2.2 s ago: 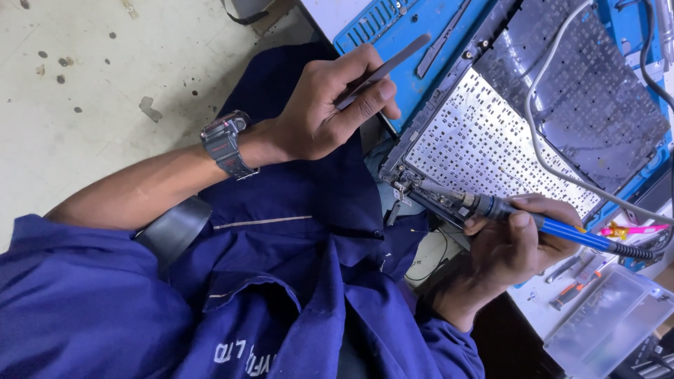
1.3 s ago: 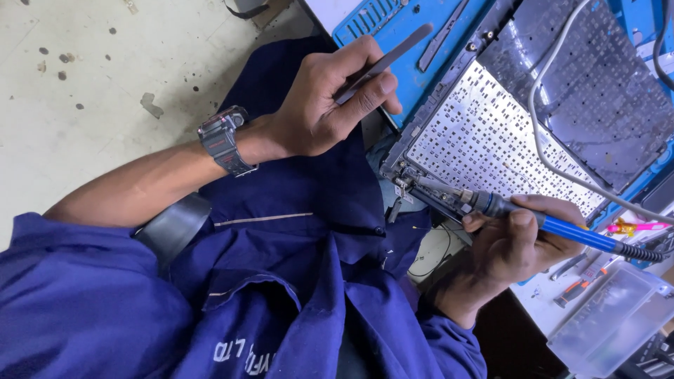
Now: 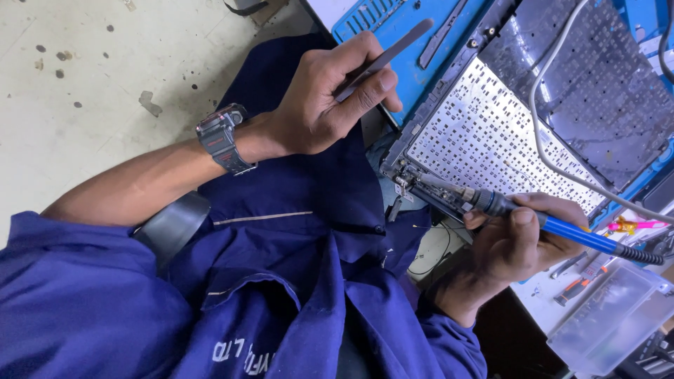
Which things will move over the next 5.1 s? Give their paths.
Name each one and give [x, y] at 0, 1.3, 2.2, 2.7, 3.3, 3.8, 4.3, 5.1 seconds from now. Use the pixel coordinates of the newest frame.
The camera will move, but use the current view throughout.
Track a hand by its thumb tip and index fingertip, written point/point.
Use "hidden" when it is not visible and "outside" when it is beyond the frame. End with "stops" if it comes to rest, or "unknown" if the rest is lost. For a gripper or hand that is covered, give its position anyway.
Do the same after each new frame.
right hand: [529, 207]/[538, 206] [522, 210]/[527, 215] [519, 206]/[523, 212] [521, 207]/[525, 212] [522, 209]/[526, 209] [522, 209]/[523, 210] [524, 211]/[529, 215] [522, 212]/[533, 216]

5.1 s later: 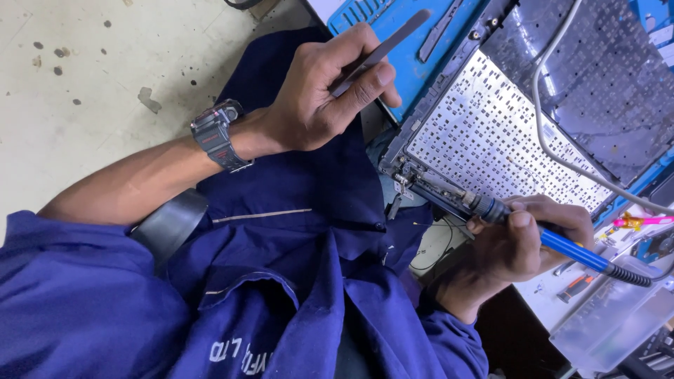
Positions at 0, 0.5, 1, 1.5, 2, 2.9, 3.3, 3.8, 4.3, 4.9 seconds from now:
right hand: [524, 211]/[535, 214] [515, 207]/[520, 207] [515, 207]/[522, 206] [534, 205]/[523, 213] [533, 205]/[522, 211] [538, 205]/[525, 204] [537, 208]/[529, 206] [537, 207]/[533, 207] [531, 200]/[526, 203] [534, 200]/[529, 206]

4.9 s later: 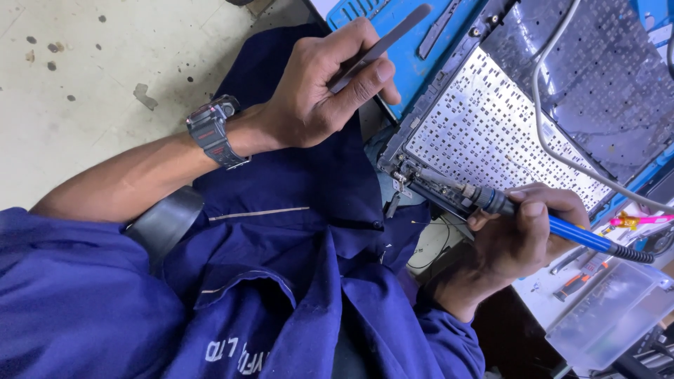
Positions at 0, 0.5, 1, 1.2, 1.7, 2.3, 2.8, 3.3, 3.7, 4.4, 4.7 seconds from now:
dark metal tweezers: [380, 46] [381, 45] [379, 47] [379, 47] [381, 48] [379, 47] [381, 45] [380, 46] [379, 46] [379, 48] [366, 50]
left hand: [390, 70]/[379, 81] [391, 68]/[381, 82] [388, 71]/[379, 84] [389, 69]/[379, 85] [389, 69]/[381, 85] [390, 68]/[378, 83] [389, 69]/[381, 82] [390, 69]/[382, 82] [391, 68]/[381, 82] [387, 71]/[379, 84] [372, 76]/[362, 84]
right hand: [533, 200]/[528, 205] [531, 201]/[527, 203] [532, 200]/[526, 205] [533, 198]/[523, 201] [524, 207]/[527, 205] [516, 207]/[518, 205] [518, 208]/[524, 206] [510, 206]/[516, 202] [514, 206]/[521, 200] [531, 209]/[538, 200] [585, 208]/[568, 193]

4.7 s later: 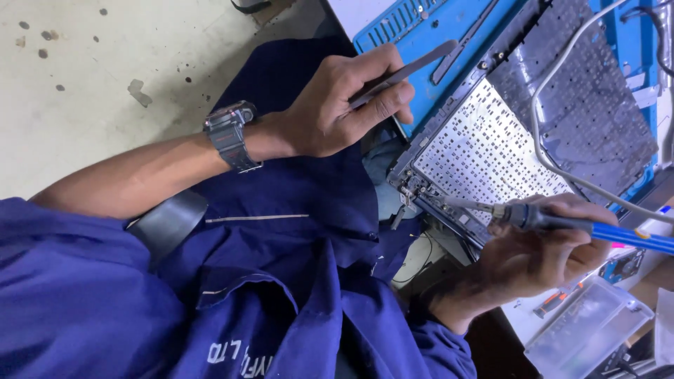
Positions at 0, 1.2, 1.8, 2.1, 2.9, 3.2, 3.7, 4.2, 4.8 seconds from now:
left hand: [408, 97]/[393, 103] [402, 94]/[391, 103] [406, 96]/[395, 104] [416, 93]/[406, 109] [413, 93]/[404, 110] stops
right hand: [582, 230]/[565, 216] [543, 200]/[536, 190] [533, 220]/[543, 227] [517, 228]/[522, 227] [508, 226]/[507, 225] [508, 224]/[508, 221] [506, 227]/[505, 222] [511, 227]/[507, 218] [503, 227]/[504, 216]

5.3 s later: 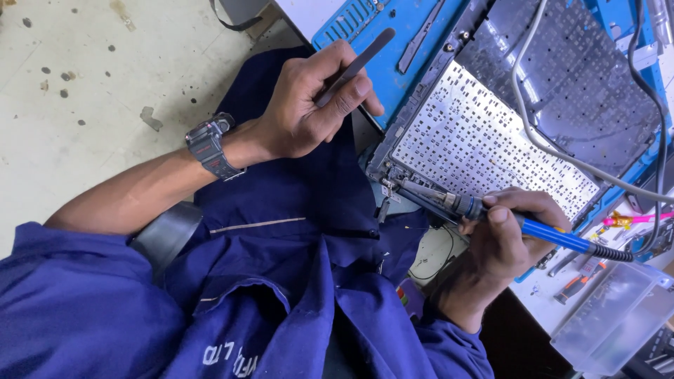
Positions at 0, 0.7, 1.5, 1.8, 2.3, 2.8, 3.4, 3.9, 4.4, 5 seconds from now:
dark metal tweezers: [355, 66] [355, 66] [355, 67] [356, 67] [360, 54] [358, 54] [370, 55] [363, 61] stops
left hand: [366, 84]/[362, 98] [366, 84]/[365, 98] [366, 85]/[360, 98] [369, 86]/[362, 96] [371, 76]/[364, 94] [369, 75]/[362, 95] [382, 86]/[374, 93] [376, 84]/[367, 95] stops
right hand: [495, 206]/[500, 202] [500, 210]/[501, 208] [503, 213]/[496, 209] [504, 204]/[500, 204] [506, 205]/[497, 210] [498, 207]/[492, 208] [486, 218]/[492, 211] [484, 234]/[488, 223] [478, 226]/[485, 214] [473, 223]/[481, 210]

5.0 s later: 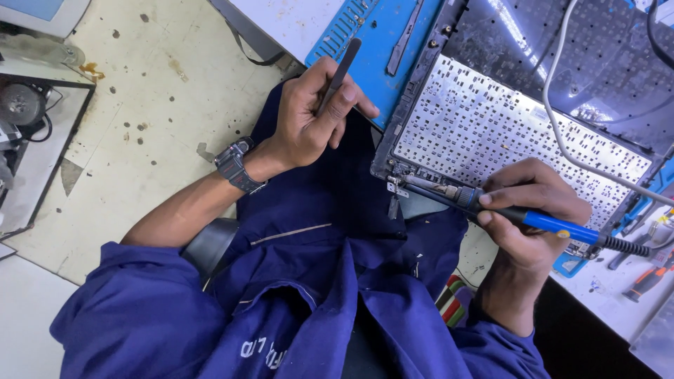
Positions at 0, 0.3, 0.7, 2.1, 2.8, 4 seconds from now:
dark metal tweezers: [339, 76] [339, 75] [340, 76] [244, 26] [245, 25] [327, 101]
left hand: [350, 92]/[350, 103] [352, 92]/[351, 103] [350, 94]/[352, 103] [255, 35]/[282, 39] [258, 32]/[279, 40] [346, 100]/[342, 108]
right hand: [479, 212]/[487, 198] [476, 209]/[486, 198] [496, 201]/[506, 190] [395, 119]/[420, 99] [399, 126]/[418, 110] [502, 197]/[507, 181]

